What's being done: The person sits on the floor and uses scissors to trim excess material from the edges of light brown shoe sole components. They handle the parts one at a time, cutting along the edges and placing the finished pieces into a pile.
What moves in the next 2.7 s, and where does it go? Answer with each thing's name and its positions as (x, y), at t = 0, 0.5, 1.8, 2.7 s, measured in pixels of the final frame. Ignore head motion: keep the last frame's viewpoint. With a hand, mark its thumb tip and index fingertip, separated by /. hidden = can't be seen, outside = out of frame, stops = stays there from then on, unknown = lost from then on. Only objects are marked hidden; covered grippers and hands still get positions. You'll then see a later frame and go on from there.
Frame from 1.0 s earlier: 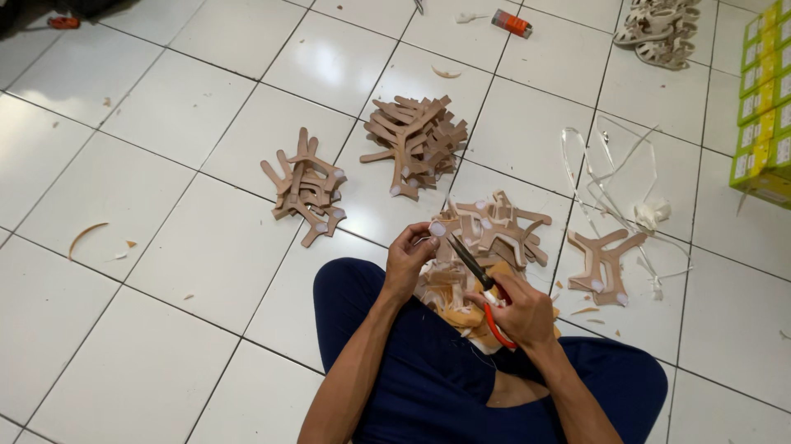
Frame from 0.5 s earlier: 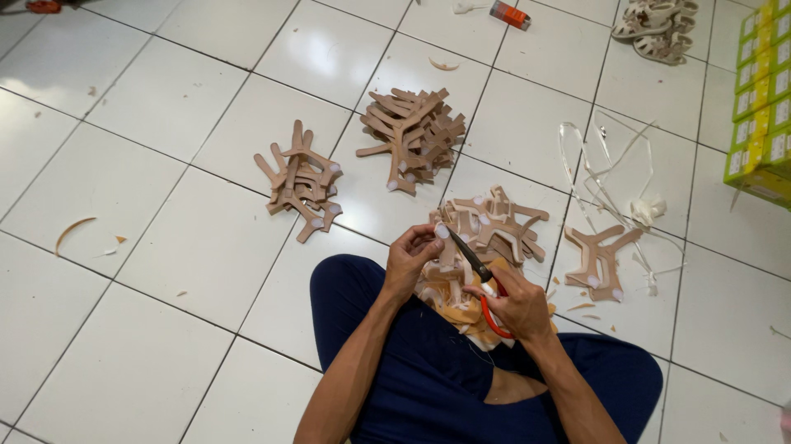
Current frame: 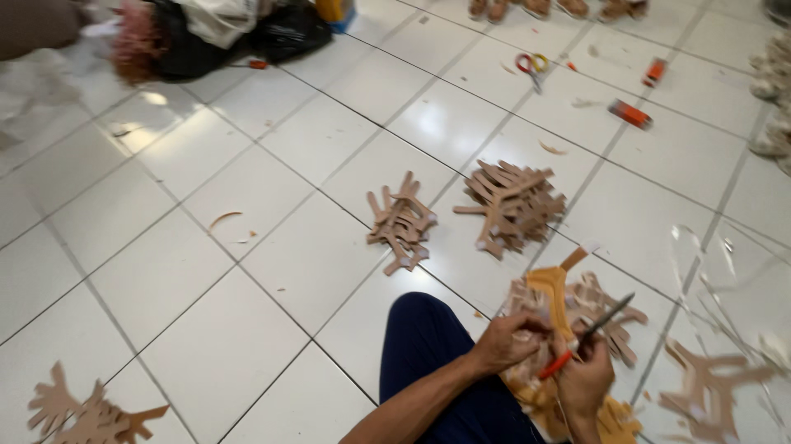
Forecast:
red-handled scissors: (581, 342) (550, 349) (542, 371) (594, 366)
light brown shoe piece with yellow backing: (552, 300) (524, 311) (524, 302) (545, 319)
left hand: (542, 341)/(548, 324) (541, 329)/(544, 331) (536, 316)/(530, 317) (553, 340)/(553, 341)
right hand: (558, 334)/(573, 330) (535, 355)/(558, 350) (563, 373)/(528, 388) (567, 359)/(573, 357)

